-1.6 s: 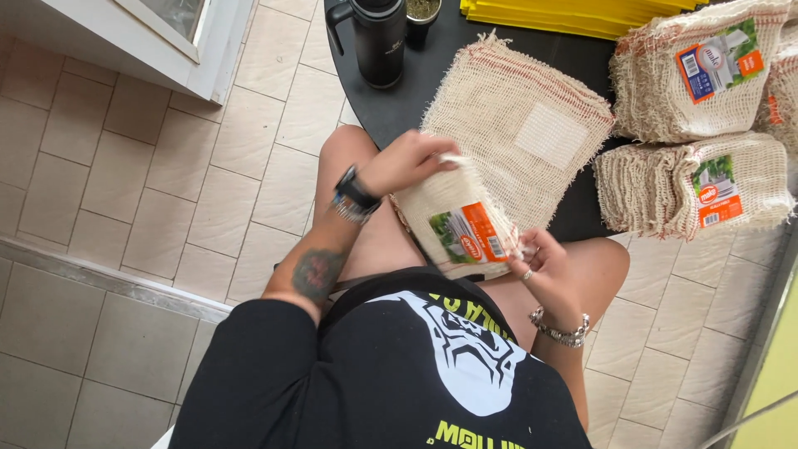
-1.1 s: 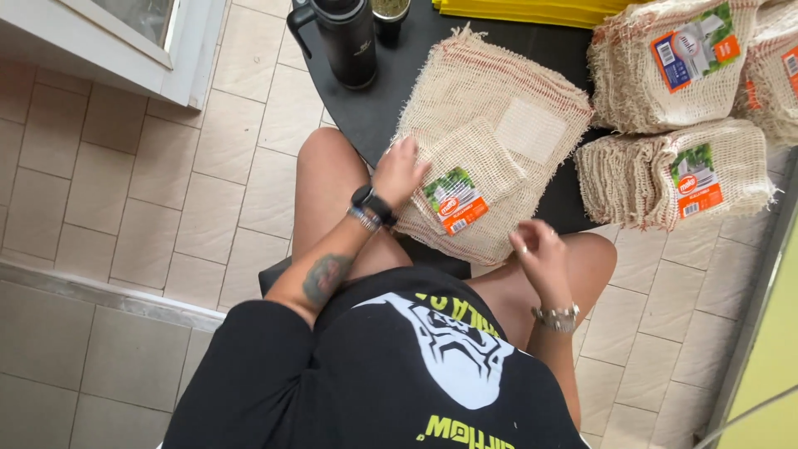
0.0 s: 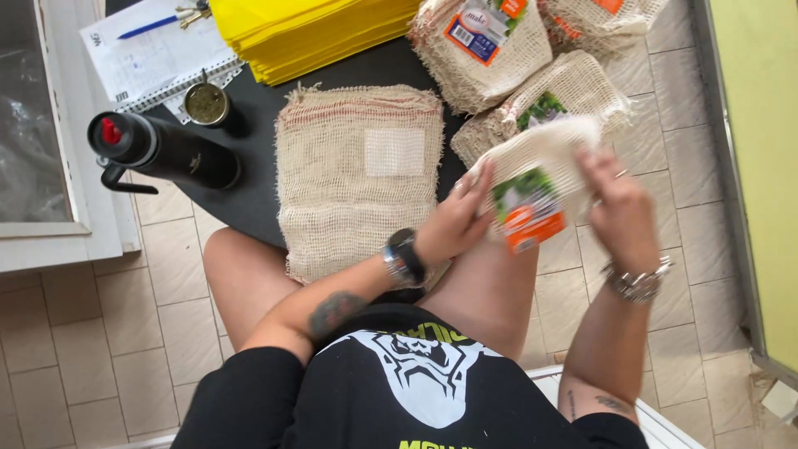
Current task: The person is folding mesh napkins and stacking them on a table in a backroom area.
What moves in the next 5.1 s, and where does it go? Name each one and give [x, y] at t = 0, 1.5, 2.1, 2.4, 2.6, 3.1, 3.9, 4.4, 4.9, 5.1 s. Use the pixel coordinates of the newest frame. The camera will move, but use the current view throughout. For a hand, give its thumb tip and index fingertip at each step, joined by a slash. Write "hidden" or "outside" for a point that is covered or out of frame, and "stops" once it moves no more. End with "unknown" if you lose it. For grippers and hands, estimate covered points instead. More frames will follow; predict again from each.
cream mesh napkin with orange label: [539, 178] [563, 122] stops
cream mesh napkin with orange-bordered label: [358, 181] [365, 186] [330, 211] [345, 203] [339, 204] [326, 249] [367, 220] [359, 226] [362, 245] [368, 262]
left hand: [487, 214]/[488, 168] [319, 282]/[307, 276] [282, 296]/[301, 271] [296, 296]/[301, 285] [290, 282]/[291, 281] [237, 310]/[246, 307] [312, 183]/[300, 167] [303, 201]/[293, 191] [307, 251]/[309, 243] [299, 284]/[298, 275]
right hand: [602, 193]/[574, 149] [426, 268]/[439, 260] [424, 282]/[414, 269] [421, 279]/[426, 274] [430, 265]/[438, 262] [467, 273]/[477, 270] [421, 181]/[431, 161] [425, 185]/[426, 170] [415, 206]/[413, 195] [454, 227]/[450, 220]

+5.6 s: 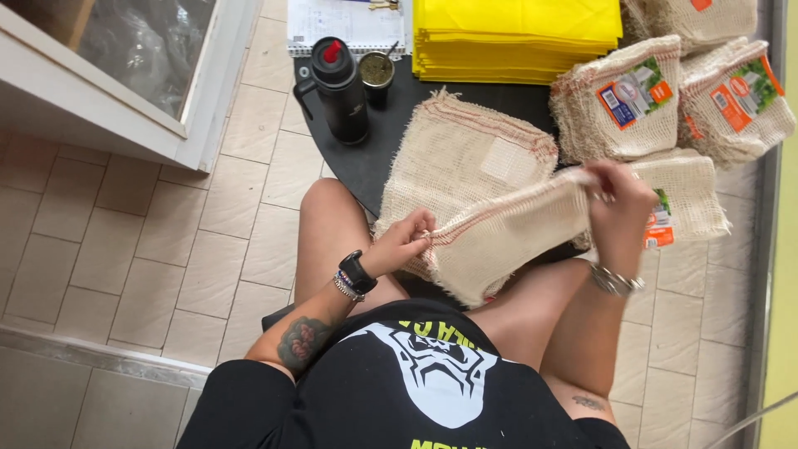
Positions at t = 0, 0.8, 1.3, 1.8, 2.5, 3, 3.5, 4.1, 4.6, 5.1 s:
cream mesh napkin with orange-bordered label: [505, 234] [463, 204] [468, 233] [464, 223] [523, 206] [673, 196] stops
cream mesh napkin with blue and orange label: [464, 168] [464, 168] [464, 168] [464, 168] [464, 168] [464, 168] [464, 168] [481, 180] [476, 190] [488, 190]
left hand: [431, 242]/[435, 235] [402, 251]/[420, 241] [414, 261]/[421, 255] [439, 187]/[437, 185] [493, 192]/[485, 187] [645, 236]/[642, 223] [467, 233]/[463, 224] [390, 244]/[376, 244] [387, 244]/[377, 245] [385, 244]/[388, 228]
right hand: [582, 177]/[587, 164] [474, 277]/[477, 259] [492, 298]/[494, 287] [507, 213]/[516, 208] [586, 223]/[587, 218] [723, 218]/[735, 209] [569, 258]/[570, 256] [486, 282]/[493, 283] [502, 285]/[509, 280] [520, 293]/[530, 280]

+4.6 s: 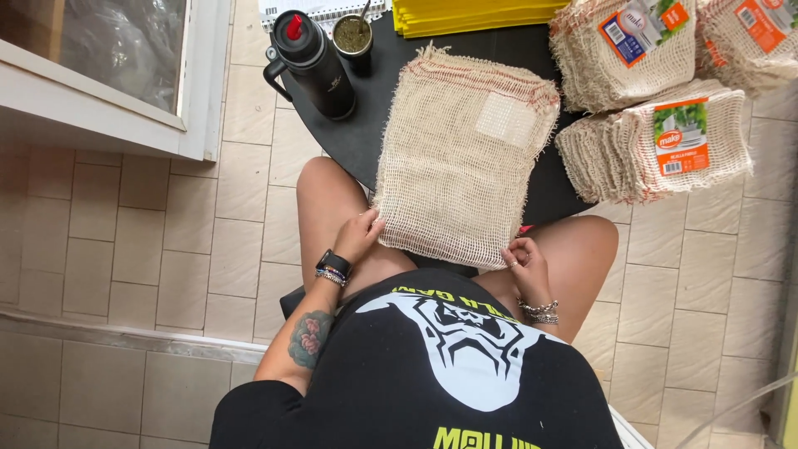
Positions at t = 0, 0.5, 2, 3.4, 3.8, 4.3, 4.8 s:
cream mesh napkin with blue and orange label: [461, 162] [461, 166] [454, 186] [447, 214] [429, 244] [448, 235] [461, 235]
left hand: [385, 222]/[375, 225] [377, 227]/[378, 210] [397, 146]/[399, 131] [392, 204]/[385, 197] [369, 236]/[358, 223] [441, 243]/[449, 237] [469, 242]/[460, 230]
right hand: [505, 251]/[512, 245] [519, 261]/[528, 247] [521, 164]/[530, 162] [530, 185]/[521, 179] [552, 229]/[546, 225] [497, 220]/[492, 215] [460, 241]/[467, 224]

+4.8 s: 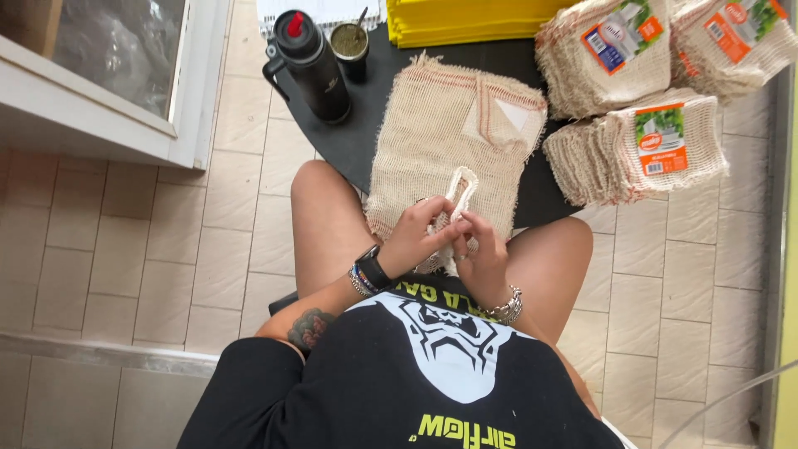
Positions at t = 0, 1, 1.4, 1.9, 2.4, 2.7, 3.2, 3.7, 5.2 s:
cream mesh napkin with blue and orange label: [459, 215] [445, 220] [449, 215] [449, 197] [440, 192] [428, 193] [445, 191] [516, 218] [661, 144]
left hand: [465, 228]/[456, 218] [438, 229]/[424, 217] [426, 229]/[431, 213] [412, 192]/[414, 183] [426, 154]/[414, 141] [408, 167]/[390, 155] [442, 197]/[440, 162] [474, 193]/[474, 175] [381, 220]/[382, 212]
right hand: [456, 228]/[462, 210] [459, 229]/[456, 220] [485, 203]/[467, 203] [494, 213]/[499, 177] [472, 276]/[475, 246] [473, 260]/[474, 235] [454, 191]/[467, 180] [563, 216]/[573, 190] [463, 261]/[471, 253]

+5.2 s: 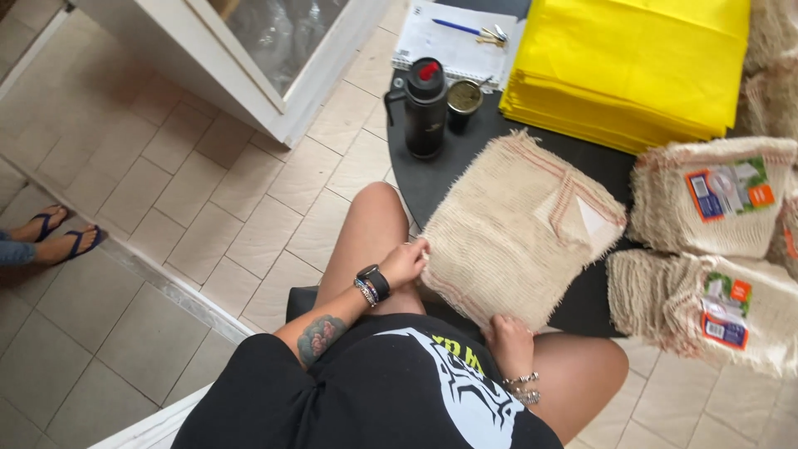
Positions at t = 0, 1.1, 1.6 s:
cream mesh napkin with red stripes: [517, 234] [515, 232] [497, 252]
left hand: [424, 261]/[428, 255] [433, 237]/[436, 232] [436, 236]/[430, 239]
right hand: [482, 334]/[493, 330] [545, 343]/[538, 329] [529, 318]/[526, 310]

